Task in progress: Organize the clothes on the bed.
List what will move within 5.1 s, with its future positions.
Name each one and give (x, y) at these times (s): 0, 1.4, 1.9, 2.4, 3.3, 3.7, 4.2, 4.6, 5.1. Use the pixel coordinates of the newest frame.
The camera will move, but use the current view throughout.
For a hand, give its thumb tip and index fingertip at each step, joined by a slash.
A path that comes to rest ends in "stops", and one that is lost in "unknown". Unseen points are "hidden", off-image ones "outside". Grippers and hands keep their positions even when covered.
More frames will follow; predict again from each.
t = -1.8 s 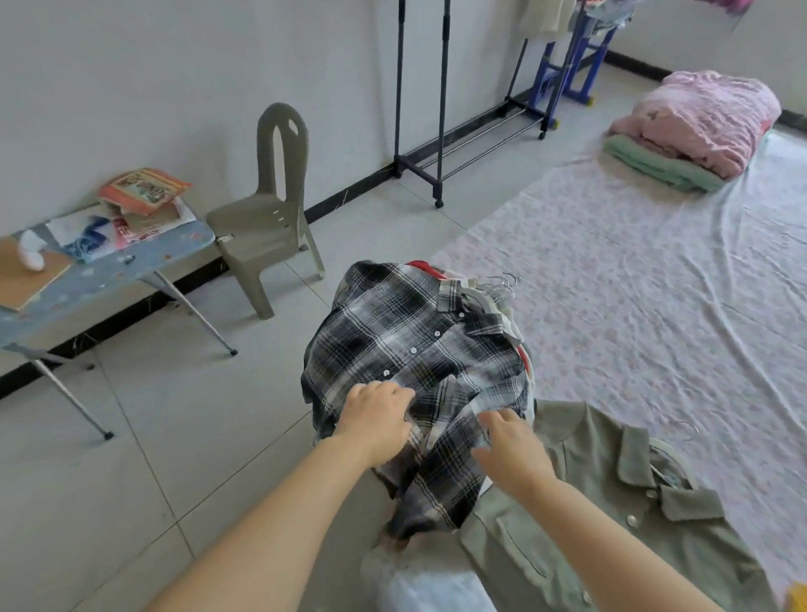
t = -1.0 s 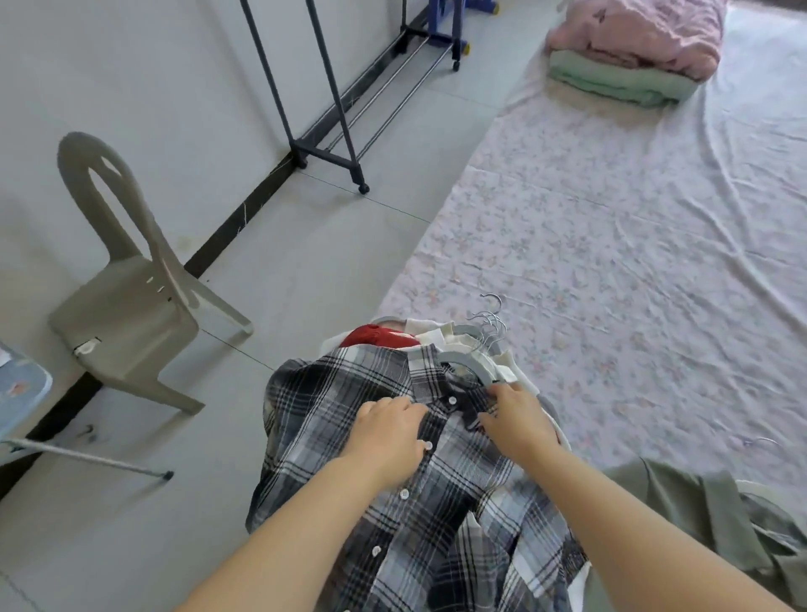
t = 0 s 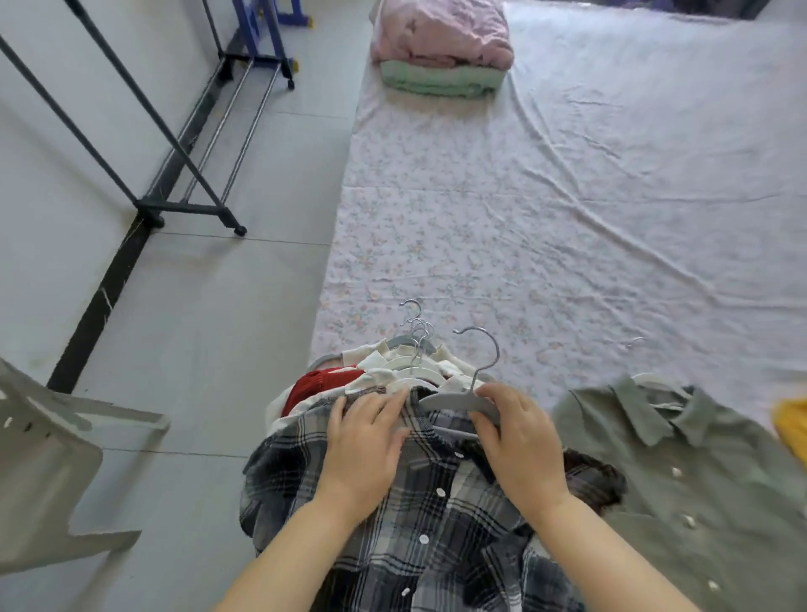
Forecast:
black and white plaid shirt on hanger: (429, 517) outside outside outside outside outside outside stops

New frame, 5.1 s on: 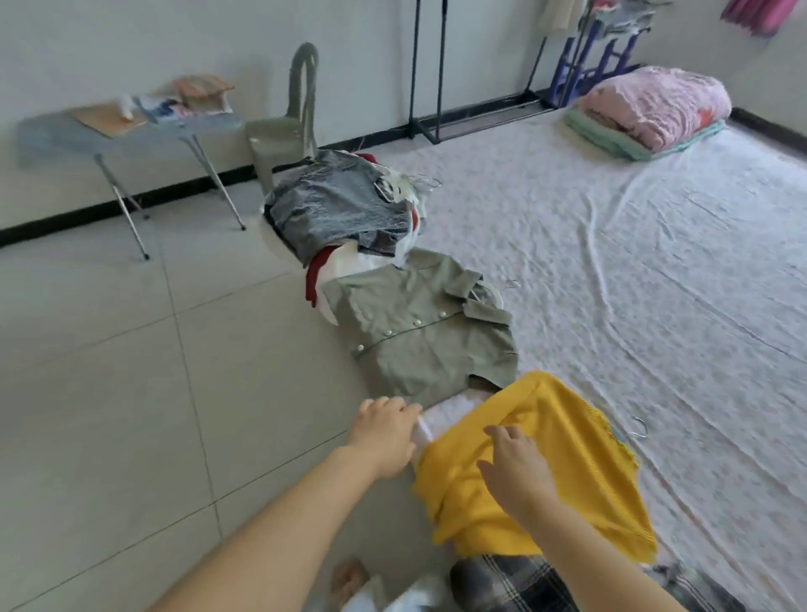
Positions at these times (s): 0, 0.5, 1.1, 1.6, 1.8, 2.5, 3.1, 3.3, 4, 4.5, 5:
heather grey T-shirt on hanger: (334, 204) (334, 204) (334, 204) (334, 204) (334, 204) (334, 204) (338, 186) (332, 170) (291, 190) (291, 256) (361, 255)
left hand: (415, 435)/(417, 402) (281, 317)/(283, 295) (253, 201)/(257, 190) (267, 146)/(280, 139) (293, 139)/(305, 134) (354, 164)/(365, 161) (363, 149)/(375, 141) (362, 137)/(375, 126) (323, 163)/(336, 156) (302, 222)/(318, 214) (377, 221)/(393, 215)
right hand: (476, 451)/(484, 416) (345, 327)/(351, 308) (311, 218)/(317, 209) (310, 172)/(322, 170) (329, 168)/(341, 165) (390, 180)/(394, 185) (389, 167)/(393, 170) (376, 154)/(380, 151) (318, 180)/(326, 172) (322, 251)/(332, 241) (415, 248)/(425, 241)

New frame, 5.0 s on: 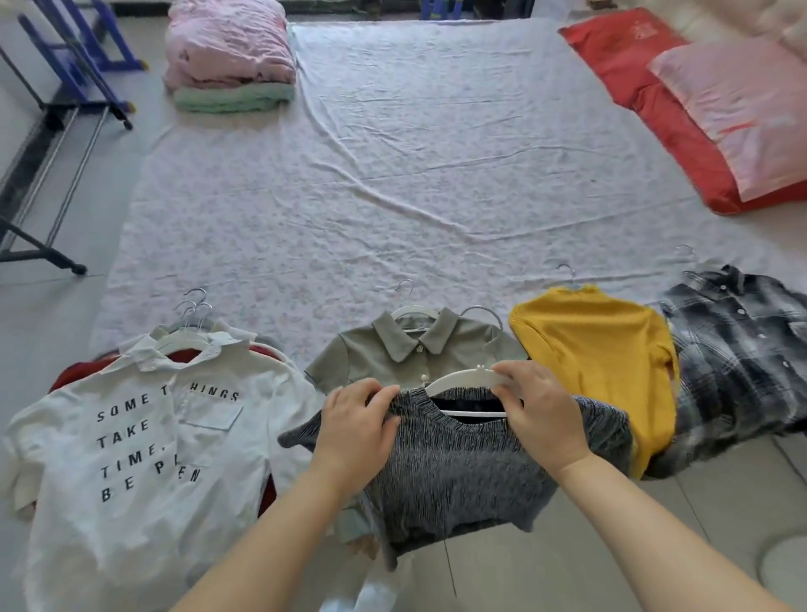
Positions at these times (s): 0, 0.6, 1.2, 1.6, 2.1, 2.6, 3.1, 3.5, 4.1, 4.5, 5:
heather grey T-shirt on hanger: (454, 473) (435, 412) (423, 366) stops
white shirt with black lettering on hanger: (151, 461) (151, 461) (151, 461) (151, 461) (151, 461) (151, 461) (185, 450) (135, 440) (201, 524) outside outside
left hand: (392, 423)/(393, 393) (375, 324)/(374, 306) (375, 340)/(366, 319) (334, 331)/(324, 314) (174, 376)/(166, 355) (103, 389)/(103, 367) (128, 388)/(124, 367) (69, 352)/(73, 327) (179, 416)/(195, 401) (403, 588)/(419, 575) outside
right hand: (498, 387)/(493, 369) (440, 298)/(438, 292) (415, 329)/(413, 313) (379, 326)/(374, 306) (259, 343)/(259, 325) (175, 350)/(180, 341) (194, 344)/(194, 336) (160, 355)/(145, 348) (269, 446)/(268, 420) outside outside

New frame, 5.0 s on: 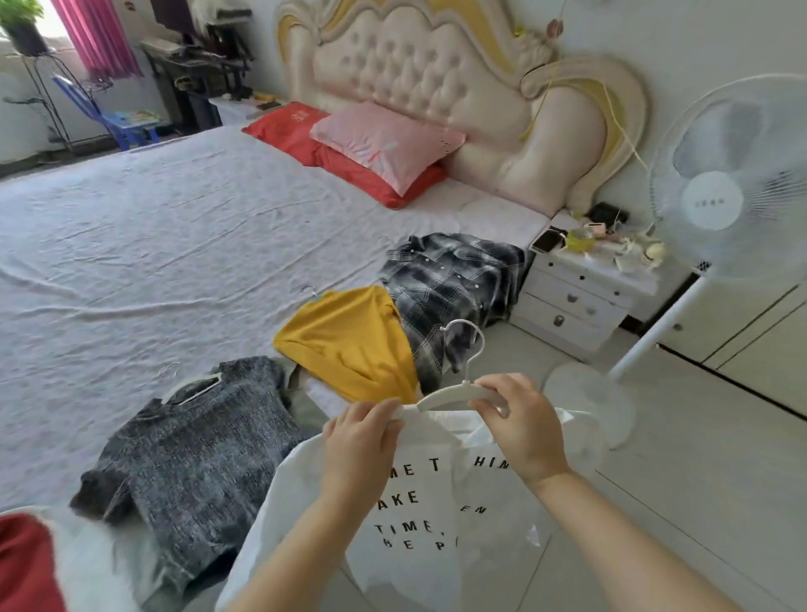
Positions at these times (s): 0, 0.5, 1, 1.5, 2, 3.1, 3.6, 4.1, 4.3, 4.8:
white shirt with black lettering on hanger: (429, 505) (508, 354) (510, 264) (485, 222) (451, 230) (435, 248) stops
left hand: (393, 414)/(397, 395) (484, 300)/(485, 279) (496, 228)/(492, 215) (468, 196)/(461, 189) (420, 210)/(413, 206) (402, 225)/(388, 222) (394, 262)/(371, 264) (374, 381)/(343, 393) (350, 443)/(316, 459) outside
right hand: (473, 402)/(474, 387) (538, 286)/(539, 275) (529, 217)/(528, 208) (491, 184)/(487, 179) (435, 195)/(431, 192) (414, 221)/(406, 220) (398, 246)/(380, 245) (375, 349)/(353, 352) (347, 391)/(318, 395) (168, 534)/(135, 538)

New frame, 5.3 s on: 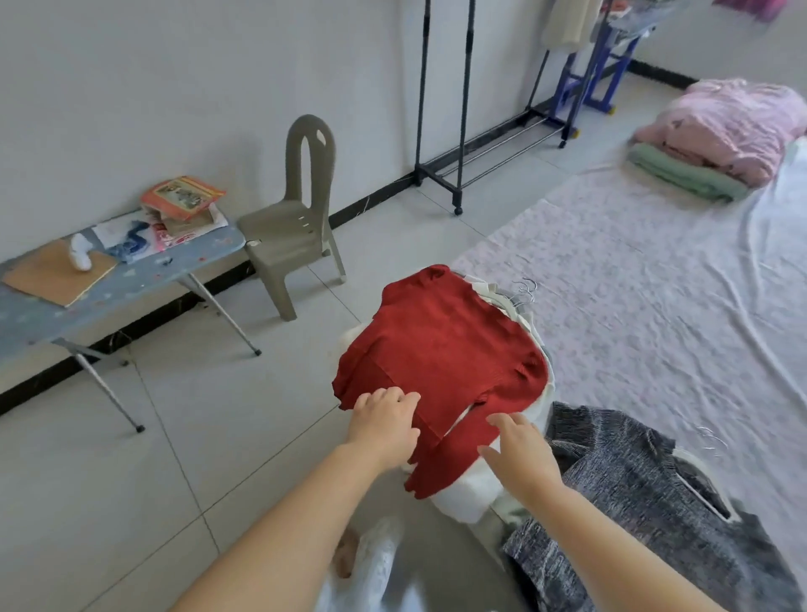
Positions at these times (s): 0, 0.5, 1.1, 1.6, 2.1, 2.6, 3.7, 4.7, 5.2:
red ribbed sweater on hanger: (441, 360) (441, 360) (441, 360) (446, 359) (444, 328) (465, 400) outside outside outside
left hand: (417, 420)/(416, 384) (426, 324)/(433, 302) (464, 294)/(469, 281) (464, 292)/(472, 278) (466, 277)/(480, 268) (516, 334)/(535, 349) outside outside outside
right hand: (477, 440)/(487, 410) (472, 363)/(488, 348) (503, 308)/(510, 304) (505, 304)/(510, 301) (495, 296)/(503, 287) (555, 437)/(582, 429) unknown

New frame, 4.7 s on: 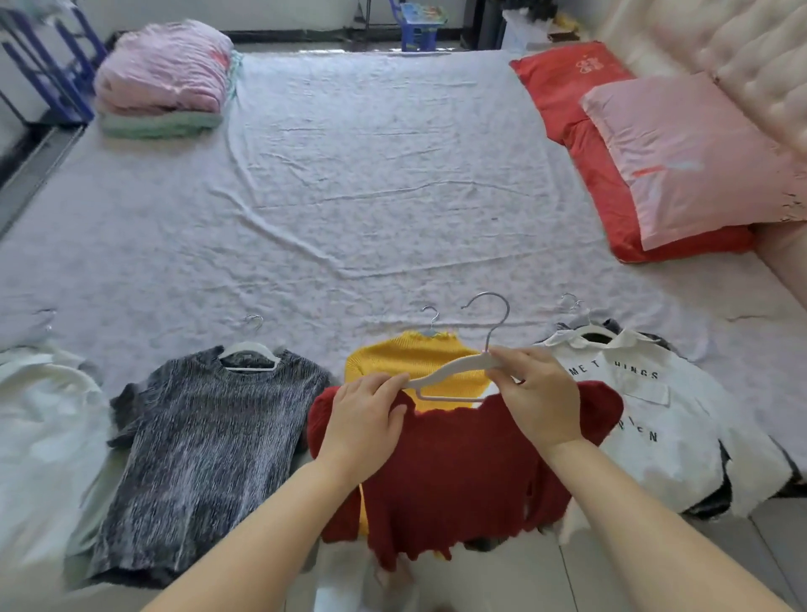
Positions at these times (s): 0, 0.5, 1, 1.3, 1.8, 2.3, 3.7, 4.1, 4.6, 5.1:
red ribbed sweater on hanger: (454, 473) (437, 396) (431, 416) (431, 416) (431, 416) (431, 416) hidden hidden hidden hidden
plain cream collared shirt on hanger: (44, 467) (44, 467) (44, 467) (44, 467) (44, 467) (44, 467) (44, 467) (44, 467) (33, 470) outside
left hand: (398, 405)/(405, 373) (399, 347)/(398, 323) (401, 368)/(393, 348) (390, 356)/(380, 335) (266, 423)/(246, 400) outside outside outside outside outside
right hand: (486, 371)/(486, 348) (455, 321)/(455, 307) (435, 357)/(433, 343) (424, 359)/(422, 343) (334, 402)/(319, 372) (107, 528)/(88, 499) outside outside (13, 365)/(32, 357) outside

